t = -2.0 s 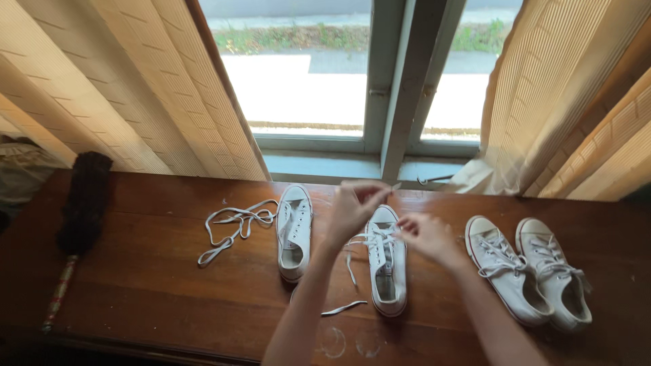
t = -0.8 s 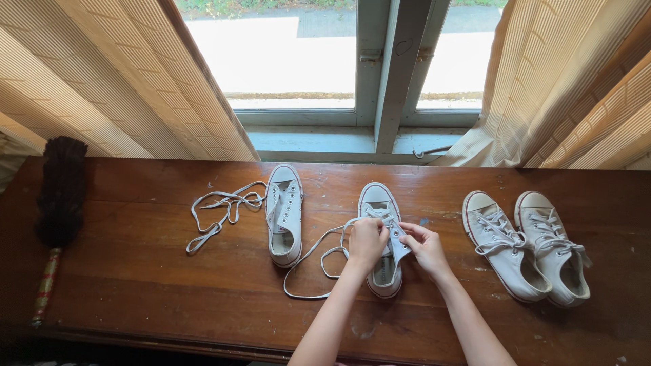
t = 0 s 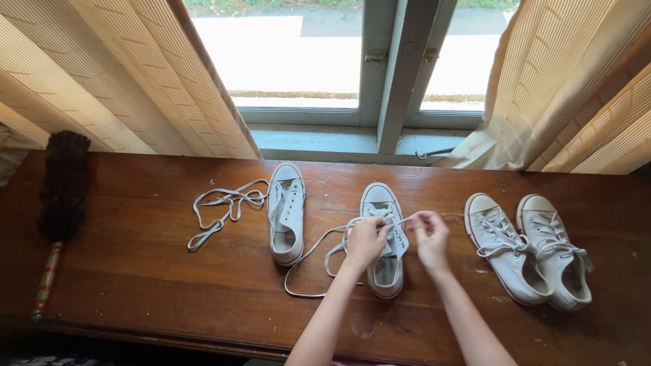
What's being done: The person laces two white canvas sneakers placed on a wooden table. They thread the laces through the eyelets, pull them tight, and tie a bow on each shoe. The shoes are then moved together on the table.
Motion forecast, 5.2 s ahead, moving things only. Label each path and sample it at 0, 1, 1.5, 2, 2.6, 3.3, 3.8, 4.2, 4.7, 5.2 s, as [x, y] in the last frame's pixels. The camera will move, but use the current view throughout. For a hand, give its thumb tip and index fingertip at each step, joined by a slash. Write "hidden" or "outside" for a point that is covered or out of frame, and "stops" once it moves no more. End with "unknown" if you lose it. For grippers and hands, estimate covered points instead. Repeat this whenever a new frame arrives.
white shoelace: [380, 217] [387, 222] [392, 226] [379, 218] [372, 217] [368, 226] [365, 231] [365, 231] [373, 225] [369, 226]
left hand: [388, 226]/[386, 225] [371, 208]/[370, 207] [384, 260]/[382, 238] [363, 238]/[367, 225] [364, 238]/[368, 226] [307, 236]/[308, 237] [191, 291]/[185, 290] [214, 290]/[210, 286] [364, 240]/[365, 230] [357, 231]/[360, 240]

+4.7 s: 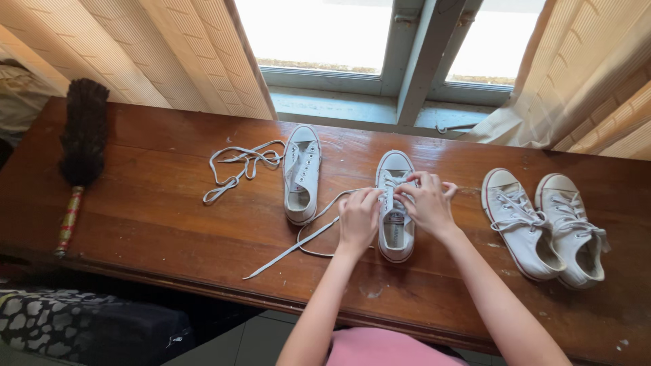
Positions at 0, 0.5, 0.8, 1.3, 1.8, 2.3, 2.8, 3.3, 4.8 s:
white shoelace: [390, 191] [385, 193] [373, 194] [391, 175] [408, 177] [428, 165] [444, 159] [421, 183] [394, 189]
left hand: [380, 204]/[381, 194] [372, 198]/[374, 207] [370, 209]/[372, 217] [376, 150]/[383, 143] [409, 93]/[424, 96] [440, 61]/[459, 65] outside [375, 45]/[374, 24] [413, 208]/[410, 206]
right hand: [396, 199]/[397, 195] [391, 187]/[392, 180] [376, 189]/[379, 186] [376, 134]/[369, 133] [417, 68]/[404, 66] outside outside [432, 175]/[431, 165] [427, 218]/[419, 204]

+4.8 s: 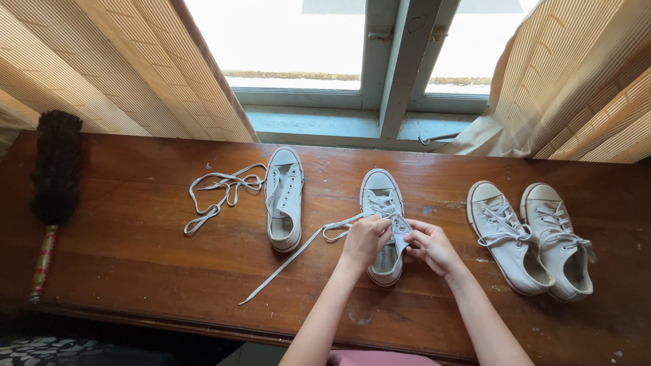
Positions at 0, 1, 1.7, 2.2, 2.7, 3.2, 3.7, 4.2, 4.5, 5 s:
white shoelace: [372, 210] [392, 211] [394, 214] [395, 216] [388, 211] [386, 210] [378, 207] [377, 207] [377, 205] [368, 221]
left hand: [392, 229]/[389, 226] [384, 223]/[384, 222] [385, 239]/[374, 219] [388, 225]/[386, 214] [390, 221]/[390, 218] [392, 240]/[381, 217] [368, 232]/[366, 219] [365, 233]/[364, 221] [359, 229]/[365, 221] [333, 230]/[335, 232]
right hand: [407, 236]/[399, 222] [483, 178]/[478, 180] unknown

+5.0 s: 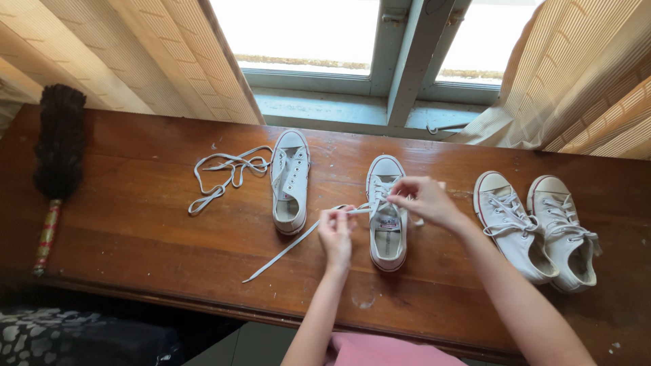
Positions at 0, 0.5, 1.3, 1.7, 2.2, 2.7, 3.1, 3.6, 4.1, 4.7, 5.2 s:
white shoelace: [376, 203] [369, 206] [347, 224] [379, 228] [393, 230] [408, 230] [394, 220] [391, 203] [389, 204] [389, 200] [410, 212]
left hand: [341, 211]/[342, 214] [245, 258]/[247, 257] [213, 301]/[212, 301] [263, 243]/[261, 240] [377, 124]/[393, 111] [458, 94]/[468, 107] [351, 145]/[357, 145] [409, 224]/[406, 222] [404, 223]/[400, 223] [406, 219]/[403, 217] [392, 208]/[392, 204]
right hand: [389, 201]/[391, 199] [386, 193]/[388, 191] [356, 213]/[363, 209] [362, 184]/[360, 178] [406, 122]/[402, 109] [477, 95]/[475, 73] [418, 208]/[424, 193] [414, 230]/[412, 214] [412, 233]/[411, 219] [422, 215]/[420, 214] [613, 178]/[606, 181]

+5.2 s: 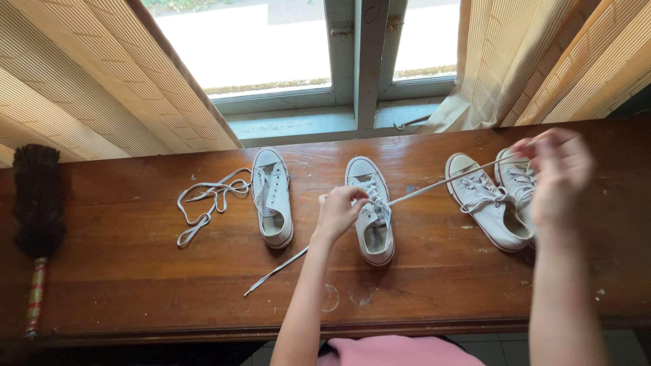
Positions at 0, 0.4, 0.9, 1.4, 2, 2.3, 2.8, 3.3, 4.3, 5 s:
white shoelace: [379, 200] [385, 202] [377, 202] [362, 200] [362, 200] [363, 198] [363, 201] [357, 210] [333, 221] [365, 205]
left hand: [366, 201]/[366, 198] [373, 213]/[368, 200] [363, 219]/[360, 209] [354, 220]/[353, 212] [351, 218]/[357, 215] [355, 219]/[356, 217] [357, 217]/[358, 212] [325, 229]/[326, 229] [236, 289]/[239, 286] [346, 154]/[365, 152]
right hand: [540, 136]/[536, 139] [623, 116]/[617, 125] [440, 153]/[437, 146] [365, 218]/[365, 215] [363, 219]/[364, 216] [364, 220]/[365, 215] [365, 221]/[368, 212] [368, 212]/[371, 204] [342, 202]/[346, 202] [364, 149]/[355, 150]

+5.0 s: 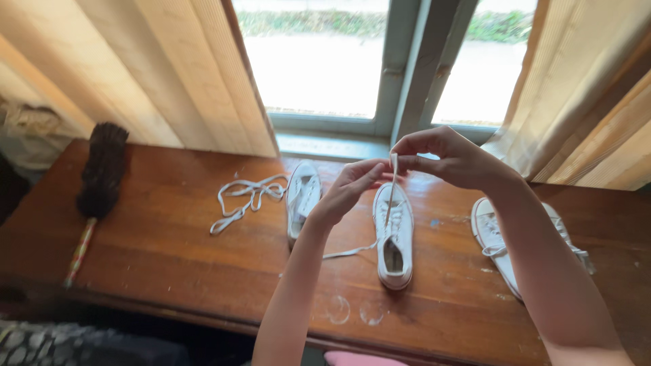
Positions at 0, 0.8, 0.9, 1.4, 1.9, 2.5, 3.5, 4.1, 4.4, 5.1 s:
white shoelace: [390, 216] [389, 200] [389, 200] [391, 210] [392, 215] [404, 221] [396, 219] [392, 219] stops
left hand: [380, 167]/[397, 169] [350, 136]/[359, 134] [353, 139]/[360, 135] [409, 228]/[406, 226] [410, 232]/[406, 229] [399, 231]/[403, 220] [388, 230]/[381, 226] [365, 238]/[365, 240] [377, 210]/[380, 208] [385, 212]/[387, 209]
right hand: [398, 164]/[389, 164] [393, 244]/[399, 230] [396, 242]/[400, 232] [414, 242]/[411, 233] [414, 238]/[411, 231] [458, 225]/[454, 225] [438, 232]/[435, 226] [420, 245]/[421, 240] [411, 218]/[409, 210] [399, 216]/[400, 212]

